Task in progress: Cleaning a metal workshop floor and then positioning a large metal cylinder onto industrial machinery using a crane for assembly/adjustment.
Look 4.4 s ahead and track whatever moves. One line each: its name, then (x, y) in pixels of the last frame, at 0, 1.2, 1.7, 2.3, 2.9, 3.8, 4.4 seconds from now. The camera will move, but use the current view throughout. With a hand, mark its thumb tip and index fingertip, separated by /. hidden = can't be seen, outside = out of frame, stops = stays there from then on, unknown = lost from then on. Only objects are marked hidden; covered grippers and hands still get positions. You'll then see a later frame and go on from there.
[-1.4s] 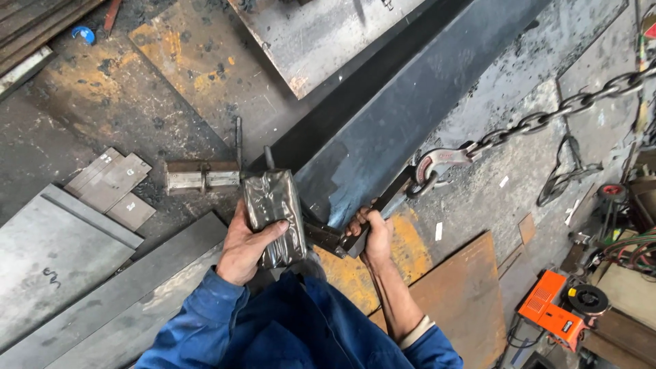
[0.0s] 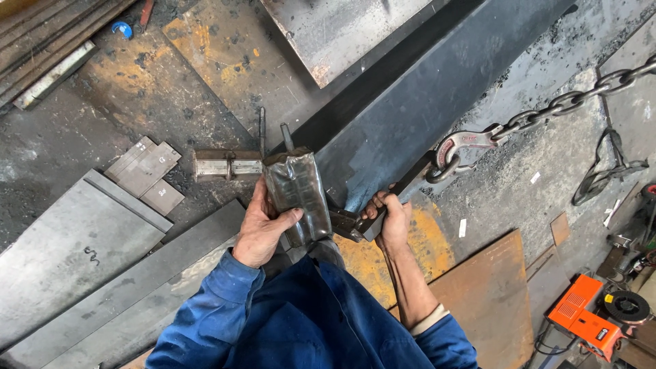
plastic-wrapped crane remote control: (297, 199) (302, 204) (300, 207) (301, 208) (312, 207) (315, 204) (314, 203)
L-shaped steel lifting hook on a chain: (381, 210) (418, 188) (432, 185) (426, 182) (404, 190) (394, 188) (383, 205)
left hand: (300, 214)/(280, 169) (300, 209)/(290, 172) (298, 213)/(287, 178) (299, 214)/(290, 179) (311, 210)/(303, 180) (313, 206)/(303, 174) (312, 206)/(301, 175)
right hand: (382, 195)/(390, 189) (429, 164)/(432, 165) (443, 158)/(444, 160) (440, 157)/(442, 159) (414, 169)/(418, 171) (392, 178)/(391, 183) (376, 200)/(378, 197)

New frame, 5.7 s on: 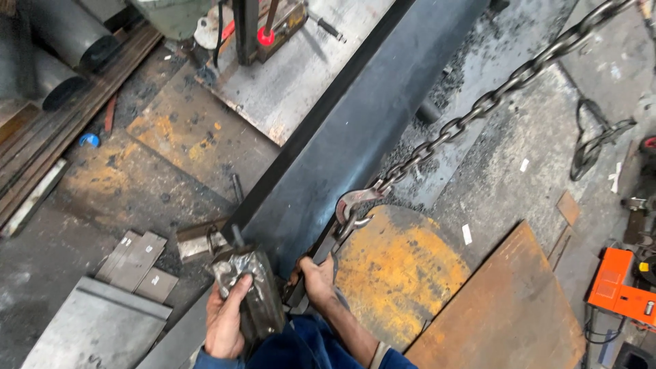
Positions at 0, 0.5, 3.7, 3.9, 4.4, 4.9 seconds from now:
plastic-wrapped crane remote control: (249, 292) (245, 291) (484, 165) (515, 143) (541, 106) (472, 86)
L-shaped steel lifting hook on a chain: (313, 261) (311, 276) hidden hidden hidden hidden
left hand: (247, 279)/(245, 265) (243, 275)/(238, 265) (501, 155)/(482, 167) (529, 131)/(508, 144) (550, 92)/(530, 109) (469, 77)/(457, 90)
right hand: (302, 260)/(303, 259) (297, 273)/(298, 275) (524, 194)/(520, 190) (553, 167)/(547, 166) (638, 74)/(622, 78) (519, 0)/outside

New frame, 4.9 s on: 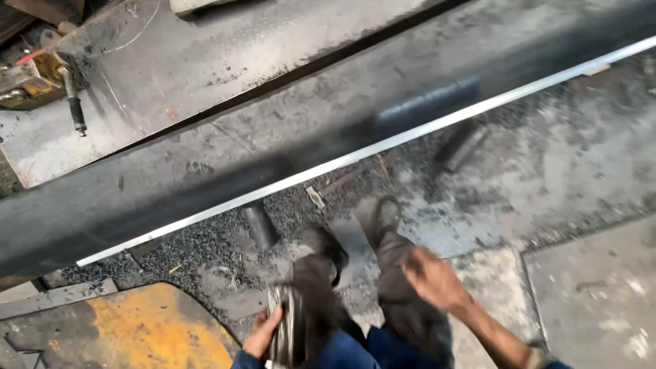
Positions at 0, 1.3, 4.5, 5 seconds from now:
plastic-wrapped crane remote control: (286, 325) (283, 181) hidden hidden
long black rounded beam: (297, 138) (303, 141) (392, 108) (391, 102)
left hand: (278, 312)/(277, 308) (263, 178)/(274, 168) unknown
right hand: (407, 273)/(408, 262) (340, 135)/(348, 129) (356, 136)/(367, 126) (353, 141)/(363, 130)

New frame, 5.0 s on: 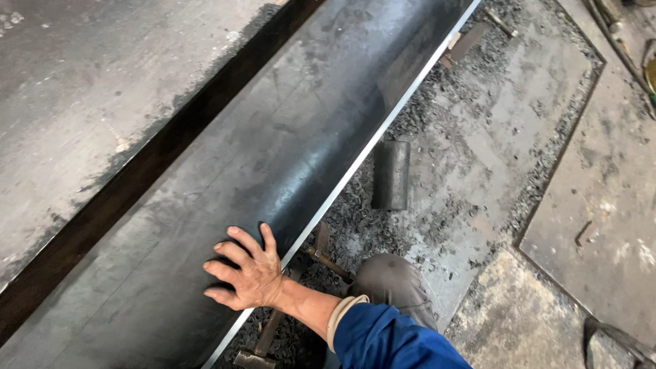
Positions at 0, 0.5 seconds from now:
long black rounded beam: (231, 184) (225, 235)
left hand: (166, 346)/(173, 338) (190, 321)/(192, 320)

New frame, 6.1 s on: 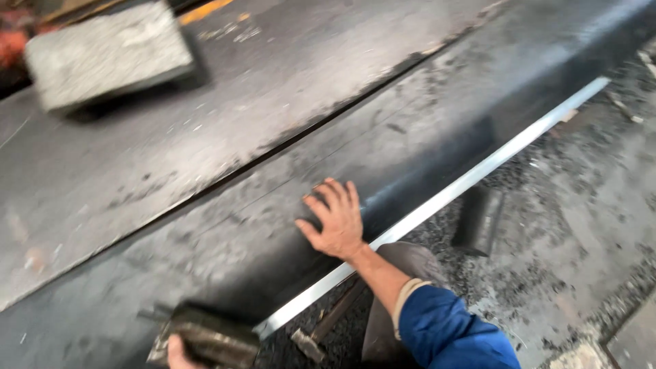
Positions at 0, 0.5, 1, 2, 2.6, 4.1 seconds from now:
plastic-wrapped crane remote control: (208, 338) (204, 327) (212, 334) (209, 313) (215, 302) (217, 315)
long black rounded beam: (308, 205) (251, 235) (242, 242) (218, 259) (223, 252) (216, 259)
left hand: (177, 352)/(190, 332) (171, 326)/(175, 310) (184, 331)/(183, 314) (203, 325)/(189, 307) (221, 316)/(192, 298) (215, 324)/(195, 300)
right hand: (297, 224)/(306, 200) (301, 210)/(309, 187) (304, 210)/(311, 190) (316, 208)/(325, 192) (315, 205)/(324, 188) (327, 208)/(334, 193)

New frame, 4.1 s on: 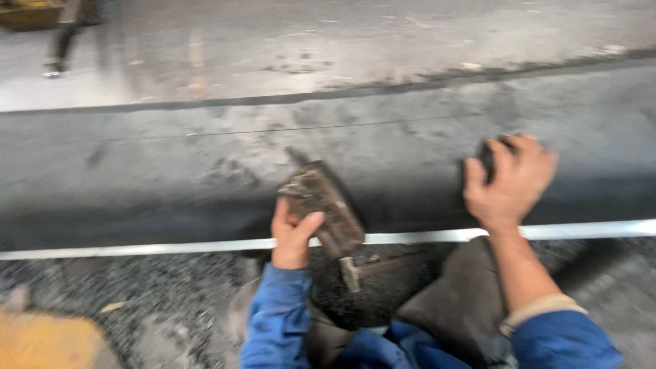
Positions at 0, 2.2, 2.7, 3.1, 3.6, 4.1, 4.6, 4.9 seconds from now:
plastic-wrapped crane remote control: (323, 209) hidden hidden hidden (290, 235) (281, 240) stops
long black rounded beam: (333, 159) (606, 168) (611, 163) (604, 157) (234, 198) (213, 192) (220, 190) (222, 193)
right hand: (473, 164)/(492, 151) (495, 181)/(521, 162) (498, 175)/(524, 156) (485, 171)/(508, 152) (432, 166)/(444, 156) (418, 158)/(426, 146) stops

